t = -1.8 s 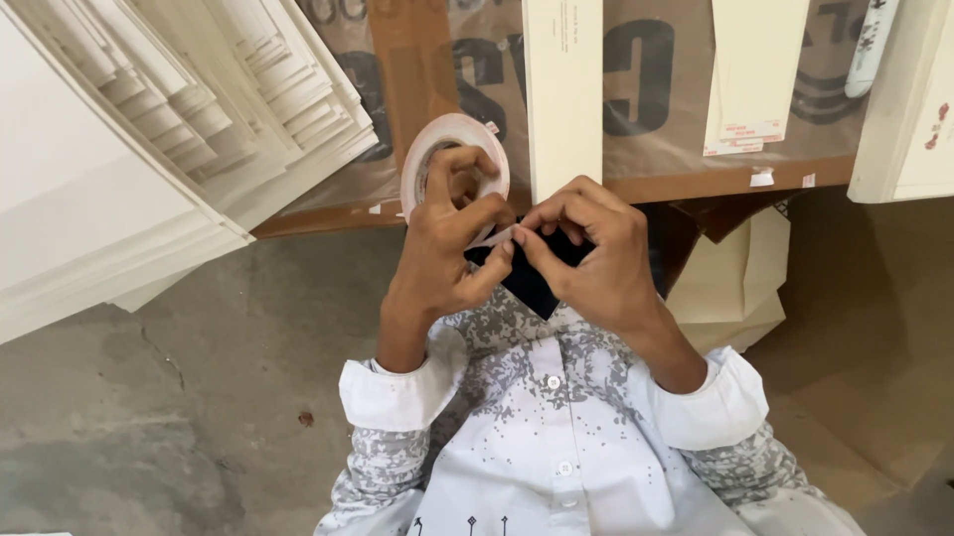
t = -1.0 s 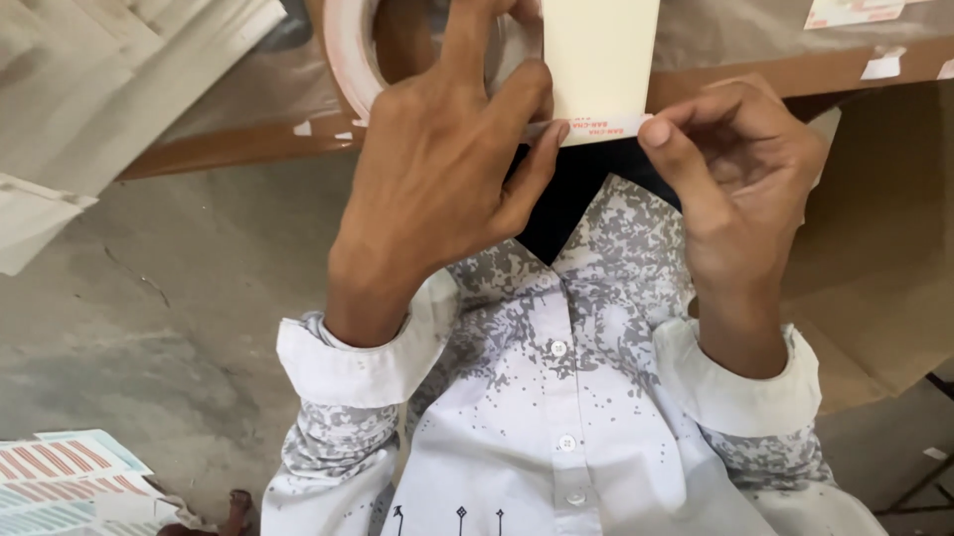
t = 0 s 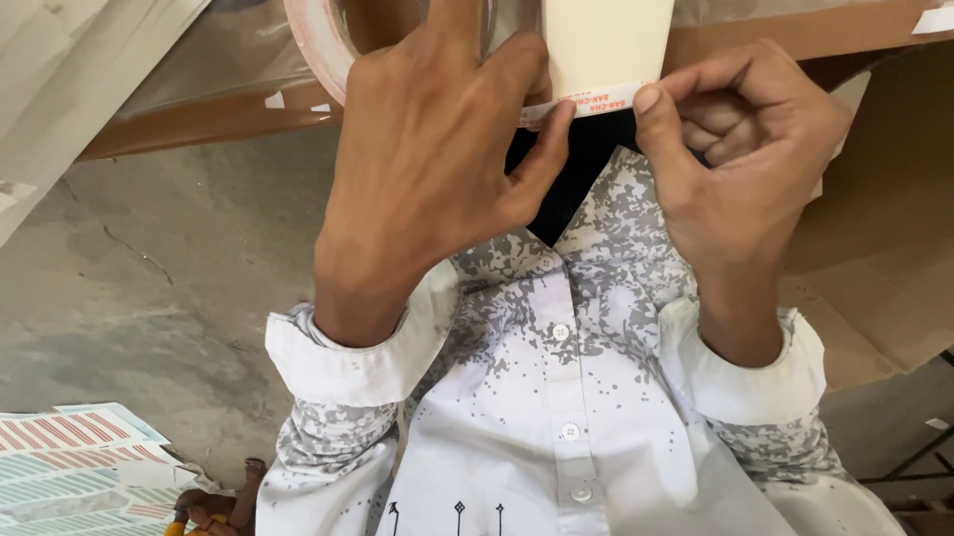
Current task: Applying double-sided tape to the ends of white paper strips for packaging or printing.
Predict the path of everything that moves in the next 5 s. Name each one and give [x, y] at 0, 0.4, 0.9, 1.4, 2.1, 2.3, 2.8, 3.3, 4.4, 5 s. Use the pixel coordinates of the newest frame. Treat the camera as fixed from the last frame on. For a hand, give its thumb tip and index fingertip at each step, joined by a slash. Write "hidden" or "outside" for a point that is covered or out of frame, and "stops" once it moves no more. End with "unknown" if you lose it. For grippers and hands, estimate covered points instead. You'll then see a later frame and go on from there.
double-sided tape roll: [391, 18] [398, 11] [391, 20] [390, 39] [337, 132] [334, 135] [335, 136] [340, 122] [334, 109] [334, 115]
white paper strip: [608, 51] [608, 51] [608, 51] [608, 51] [608, 51] outside outside outside outside outside
left hand: [570, 103]/[515, 92] [571, 102]/[519, 89] [550, 112]/[511, 100] [528, 128]/[495, 116] [452, 190]/[437, 178] [450, 189]/[434, 176] [454, 183]/[439, 173] [456, 170]/[444, 157] [472, 148]/[446, 133] [471, 153]/[445, 134]
right hand: [652, 82]/[676, 87] [676, 92]/[721, 141] [605, 120]/[586, 90] [608, 134]/[545, 99] [513, 106]/outside [544, 102]/outside [743, 33]/[770, 7] outside [661, 111]/[715, 61] [755, 116]/outside

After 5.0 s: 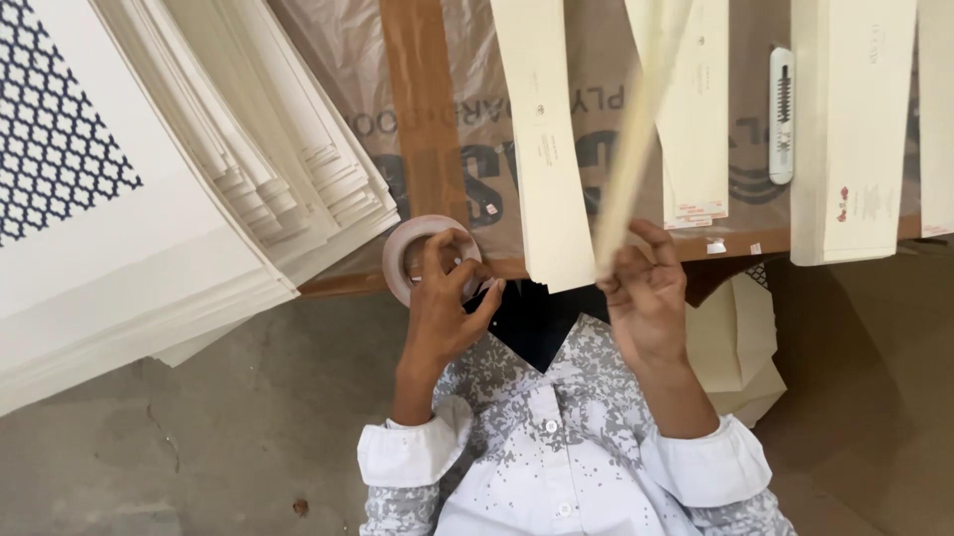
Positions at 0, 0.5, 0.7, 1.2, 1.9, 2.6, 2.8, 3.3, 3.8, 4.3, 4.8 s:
double-sided tape roll: [432, 264] [429, 265] [429, 265] [417, 288] [435, 306] [451, 304] [448, 313] [454, 309] [454, 311] [459, 312] [450, 291]
white paper strip: [641, 112] [547, 126] [541, 126] [630, 125] [746, 123] [774, 138] stops
white paper strip: [543, 131] [543, 131] [543, 131] [543, 131] [543, 131] [615, 185] [616, 141] [575, 159] [573, 161] [574, 154] [568, 167]
stack of white paper strips: [540, 137] [540, 137] [540, 137] [540, 137] [540, 137] [540, 137] [540, 137] [540, 137] [568, 163] [573, 160] [565, 168]
left hand: [501, 284]/[487, 275] [498, 284]/[483, 279] [495, 286]/[479, 278] [489, 325]/[480, 302] [504, 325]/[489, 313] [518, 331]/[499, 321] [520, 330]/[501, 324] [528, 328]/[506, 319] [527, 335]/[507, 321] [531, 340]/[509, 327] [521, 318]/[502, 312]
right hand: [631, 267]/[642, 224] [595, 264]/[602, 239] [572, 265]/[601, 235] unknown

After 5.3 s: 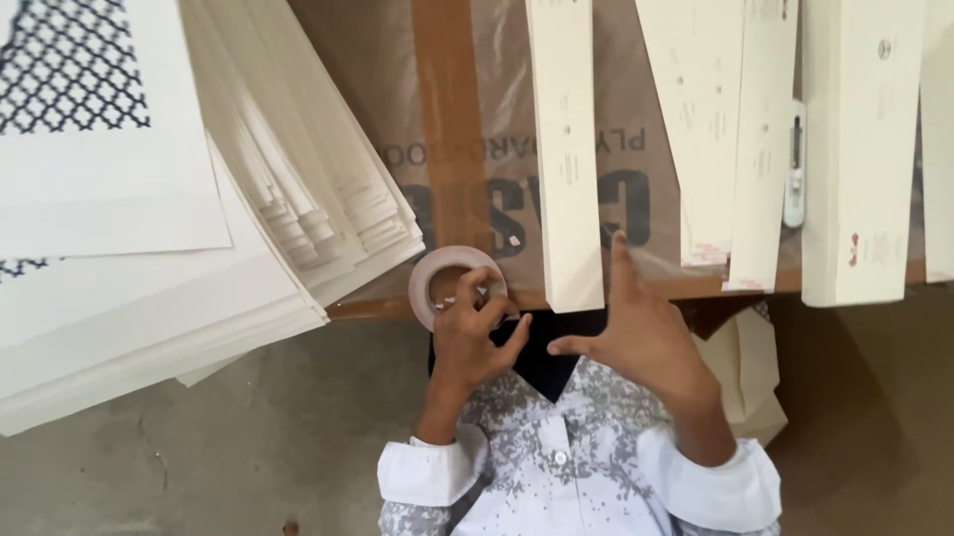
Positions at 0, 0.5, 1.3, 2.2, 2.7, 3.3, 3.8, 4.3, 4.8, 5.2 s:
double-sided tape roll: [458, 292] [457, 301] [480, 287] [515, 292] [489, 273] [484, 272] [488, 270] [478, 268] [495, 268] [493, 269]
left hand: [527, 317]/[510, 312] [524, 331]/[506, 319] [521, 337]/[513, 303] [559, 346]/[553, 298] [549, 331]/[542, 287] [541, 318]/[538, 279] [549, 321]/[540, 280] [551, 313]/[530, 265] [546, 308]/[542, 297] [537, 309]/[534, 302]
right hand: [561, 324]/[621, 231] [520, 43]/outside [569, 310]/[565, 292] [551, 312]/[564, 311] [549, 300]/[564, 291] [536, 308]/[551, 269] [538, 304]/[559, 274] [545, 312]/[579, 279] [568, 295]/[612, 260] [594, 292]/[613, 249]

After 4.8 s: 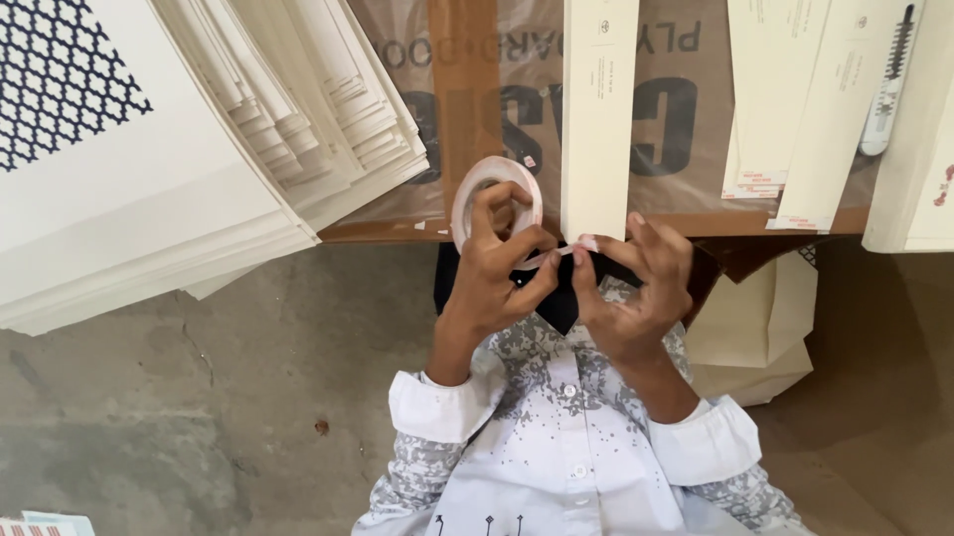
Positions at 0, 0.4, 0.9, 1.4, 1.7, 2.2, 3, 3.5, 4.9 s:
double-sided tape roll: [496, 213] [495, 213] [493, 215] [491, 210] [495, 199] [492, 187] stops
left hand: [553, 261]/[548, 248] [542, 261]/[539, 253] [545, 271]/[539, 259] [562, 264]/[543, 249] [560, 252]/[541, 239] [560, 228]/[539, 221] stops
right hand: [579, 248]/[633, 211] [609, 245]/[637, 196] [582, 259]/[585, 246] [612, 264]/[622, 260] [621, 254]/[628, 256] [616, 225]/[625, 226] [614, 225]/[623, 228] [616, 223]/[628, 233] [633, 227]/[650, 221]

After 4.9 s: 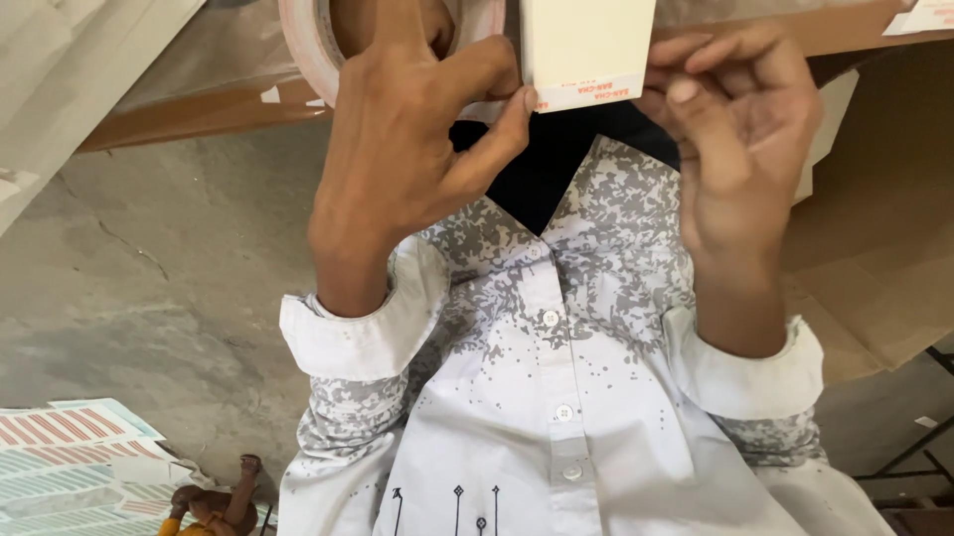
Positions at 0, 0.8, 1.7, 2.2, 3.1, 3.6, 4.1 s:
double-sided tape roll: [392, 21] [401, 32] [366, 69] outside outside outside outside
white paper strip: [590, 48] [590, 48] [590, 48] outside outside stops
stack of white paper strips: [586, 51] [586, 51] [586, 51] outside outside stops
left hand: [531, 95]/[498, 87] [524, 112]/[505, 90] [479, 148]/[459, 140] outside outside outside outside
right hand: [661, 81]/[693, 66] [575, 130]/[543, 97] [527, 110]/[663, 6] [570, 68]/outside outside outside outside

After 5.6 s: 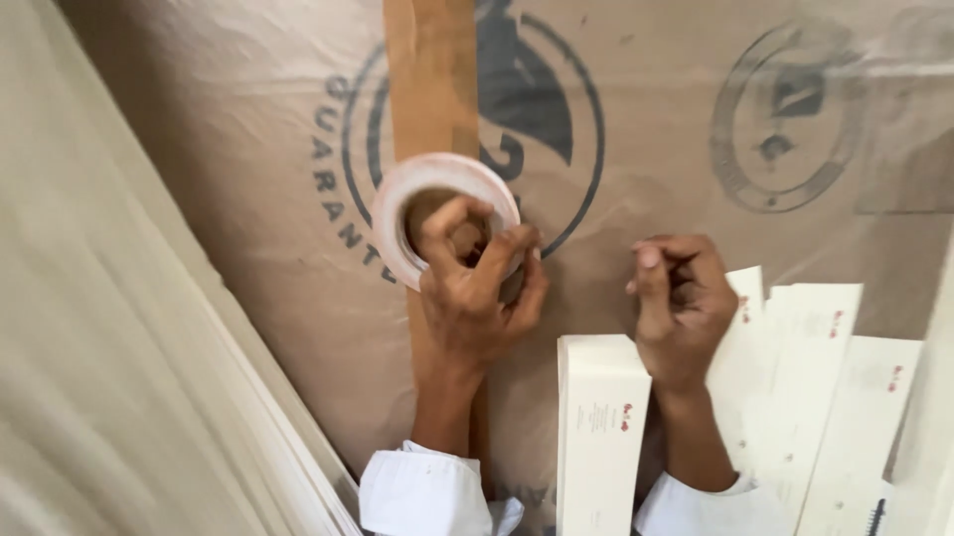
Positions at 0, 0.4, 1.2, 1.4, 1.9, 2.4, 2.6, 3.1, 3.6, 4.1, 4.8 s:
double-sided tape roll: [446, 223] [465, 254] [468, 264] [472, 291] [447, 319] [436, 200] [465, 243] [460, 248] [466, 258] [471, 239] [470, 242]
left hand: [530, 249]/[528, 230] [548, 273]/[544, 248] [560, 292]/[556, 273] [560, 318]/[556, 302] [562, 360]/[527, 356] [552, 300]/[533, 247] [556, 309]/[537, 277] [559, 285]/[548, 266] [561, 275]/[553, 261] [564, 266]/[553, 249] [560, 281]/[549, 262]
right hand: [648, 249]/[647, 252] [654, 263]/[649, 263] [660, 270]/[654, 268] [660, 286]/[655, 281] [640, 289]/[641, 282] [629, 229]/[664, 200] [635, 254]/[665, 228] [635, 250]/[656, 228] [631, 257]/[644, 239] [701, 269]/[629, 266] [662, 267]/[617, 267]

